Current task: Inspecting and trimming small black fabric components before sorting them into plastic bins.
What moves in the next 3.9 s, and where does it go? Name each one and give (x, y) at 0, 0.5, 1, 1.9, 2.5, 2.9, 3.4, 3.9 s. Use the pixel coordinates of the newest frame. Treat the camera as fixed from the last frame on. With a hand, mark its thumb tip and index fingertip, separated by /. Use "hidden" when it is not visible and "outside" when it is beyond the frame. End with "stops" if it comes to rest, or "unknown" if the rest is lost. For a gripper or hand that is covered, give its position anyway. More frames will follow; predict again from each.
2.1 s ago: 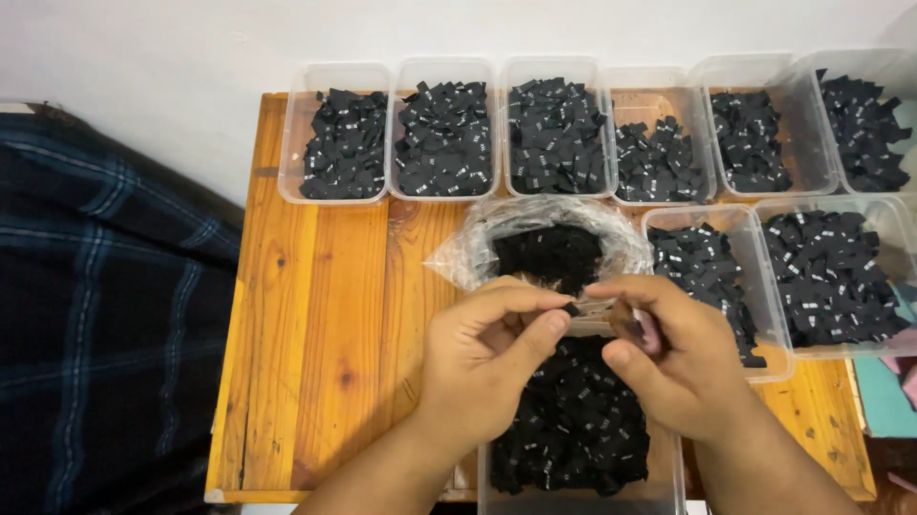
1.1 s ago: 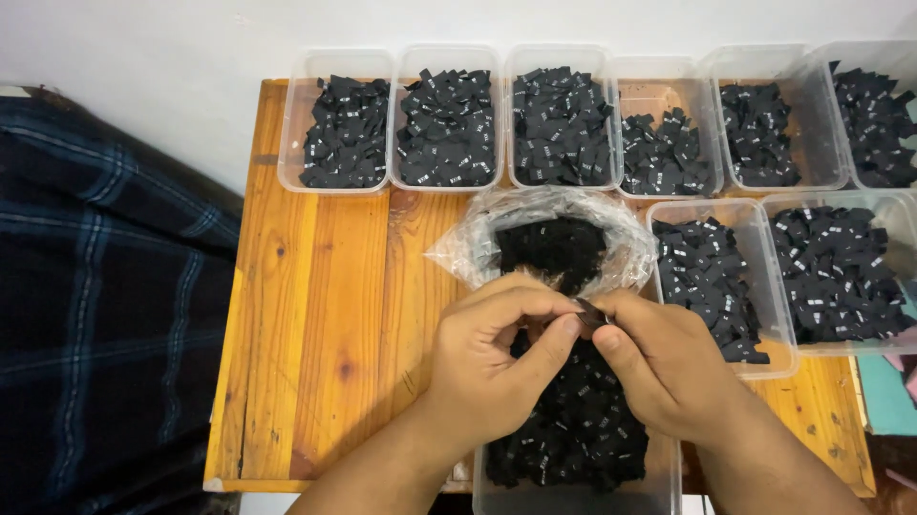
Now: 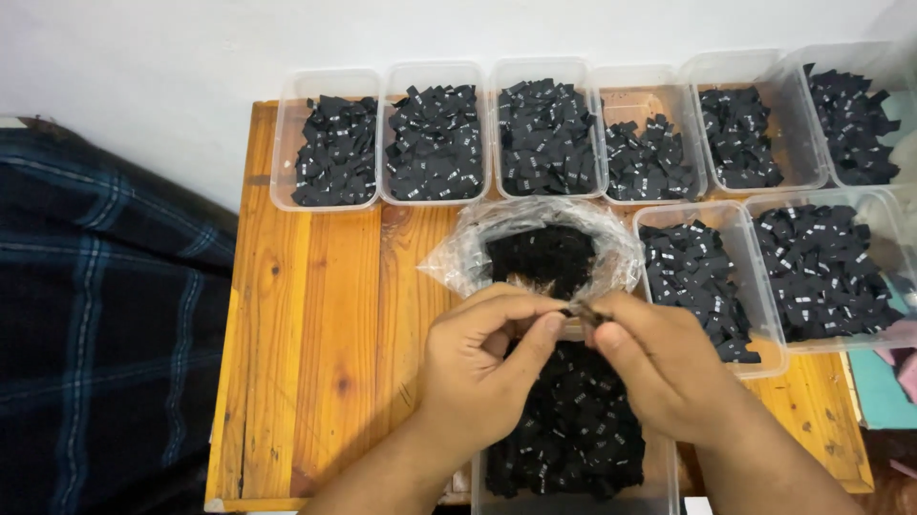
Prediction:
pink-handled thread snips: (590, 315) (648, 319) (678, 308) (651, 319) (661, 312) (660, 309) (648, 310) (642, 312)
small black fabric label: (566, 312) (580, 316) (601, 306) (580, 317) hidden hidden hidden hidden
left hand: (558, 317)/(570, 307) (570, 331)/(571, 283) (559, 330)/(563, 298) (569, 328)/(571, 321) (311, 196)/(310, 195) (406, 218)/(398, 187) (522, 378)/(520, 388) (516, 368)/(513, 360)
right hand: (603, 326)/(591, 347) (596, 324)/(594, 311) (623, 306)/(623, 306) (600, 315)/(595, 309) (616, 306)/(613, 266) (614, 304)/(610, 277) (601, 309)/(597, 278) (596, 310)/(594, 282)

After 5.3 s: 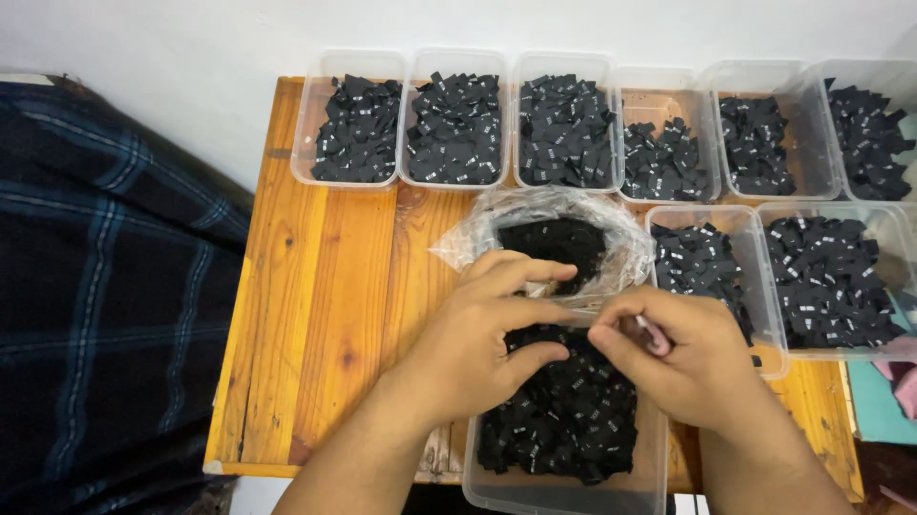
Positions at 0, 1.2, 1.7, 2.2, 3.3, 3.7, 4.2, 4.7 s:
pink-handled thread snips: (649, 333) (647, 332) (646, 326) (659, 321) (656, 326) (649, 324) (621, 335) (604, 339)
small black fabric label: (585, 333) (574, 319) (582, 318) (590, 319) (591, 322) (580, 318) (565, 320) (570, 327)
left hand: (569, 350)/(578, 318) (571, 332)/(579, 287) (571, 331)/(580, 288) (580, 335)/(585, 291) (583, 327)/(589, 317) (572, 321)/(575, 318) (555, 321)/(564, 314) (560, 327)/(566, 326)
right hand: (596, 333)/(601, 337) (591, 330)/(591, 310) (595, 323)/(593, 313) (610, 315)/(606, 313) (607, 319)/(601, 320) (603, 325)/(600, 301) (605, 345)/(575, 311) (596, 355)/(576, 328)

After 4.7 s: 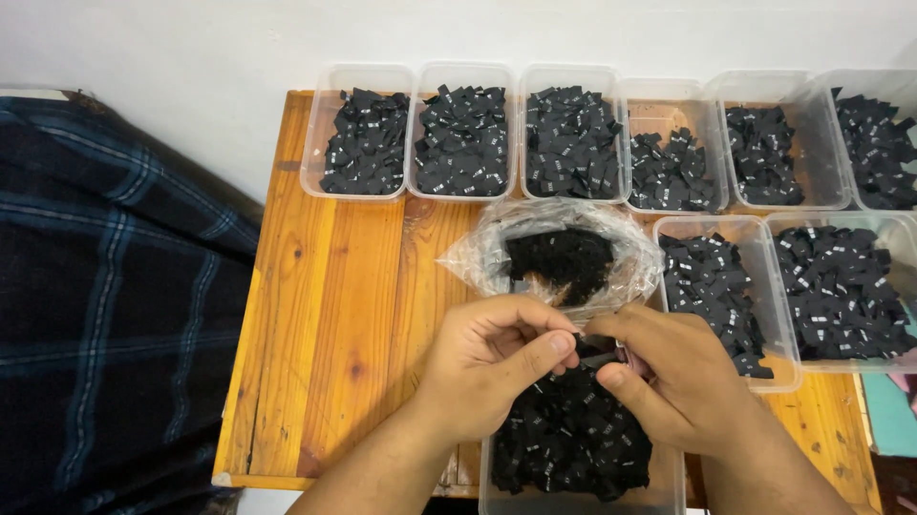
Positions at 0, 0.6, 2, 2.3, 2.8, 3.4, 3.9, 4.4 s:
pink-handled thread snips: (613, 352) (609, 357) (609, 337) (608, 337) (608, 339) (608, 342) (607, 343) (616, 330)
left hand: (569, 340)/(575, 339) (572, 341)/(575, 346) (566, 330)/(571, 319) (574, 337)/(576, 326) (583, 337)/(582, 330) (577, 338)/(583, 330) (577, 339)/(585, 331) (573, 332)/(581, 317)
right hand: (606, 369)/(584, 341) (602, 376)/(594, 358) (606, 350)/(598, 350) (605, 348)/(600, 352) (605, 351)/(591, 348) (604, 353)/(596, 354) (603, 355)/(603, 359) (608, 341)/(600, 348)

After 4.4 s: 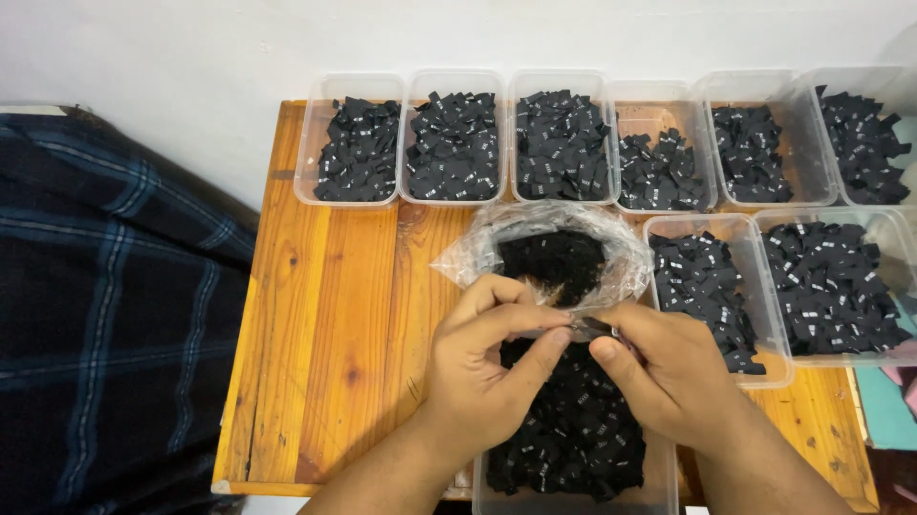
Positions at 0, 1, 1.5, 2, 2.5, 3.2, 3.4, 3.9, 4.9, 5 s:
pink-handled thread snips: (606, 329) (618, 328) (634, 342) (633, 352) (637, 341) (641, 340) (641, 340) (617, 333) (599, 331) (598, 331)
left hand: (561, 331)/(568, 317) (552, 326)/(551, 316) (569, 337)/(569, 309) (571, 341)/(569, 308) (576, 347)/(572, 301) (579, 341)/(585, 322) (578, 337)/(585, 326) (555, 328)/(559, 330) (551, 322)/(559, 321) (551, 322)/(560, 321)
right hand: (598, 340)/(592, 347) (596, 340)/(590, 310) (587, 348)/(590, 320) (581, 348)/(588, 339) (592, 342)/(589, 325) (598, 333)/(596, 335) (596, 335)/(594, 333) (600, 349)/(578, 319) (588, 343)/(573, 337) (586, 343)/(571, 335)

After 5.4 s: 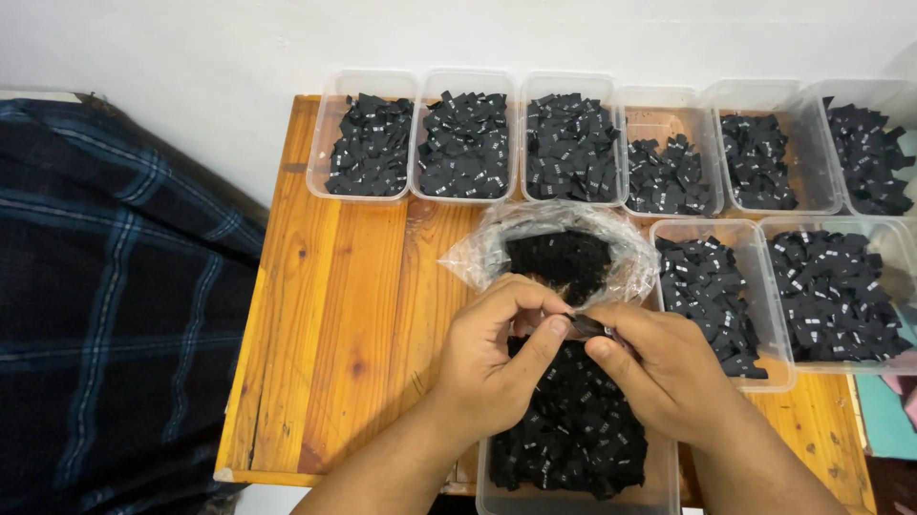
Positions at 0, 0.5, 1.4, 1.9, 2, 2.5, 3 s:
pink-handled thread snips: (600, 329) (599, 330) (600, 329) (598, 328) (599, 328) (625, 341) (629, 349)
left hand: (559, 318)/(568, 320) (559, 319)/(568, 321) (559, 320)/(566, 322) (560, 321)/(566, 323) (560, 321)/(566, 323) (573, 333)/(579, 302) (574, 330)/(583, 309)
right hand: (594, 340)/(575, 331) (594, 342)/(572, 331) (595, 339)/(577, 334) (594, 336)/(575, 332) (595, 335)/(575, 329) (586, 361)/(586, 321) (583, 347)/(589, 341)

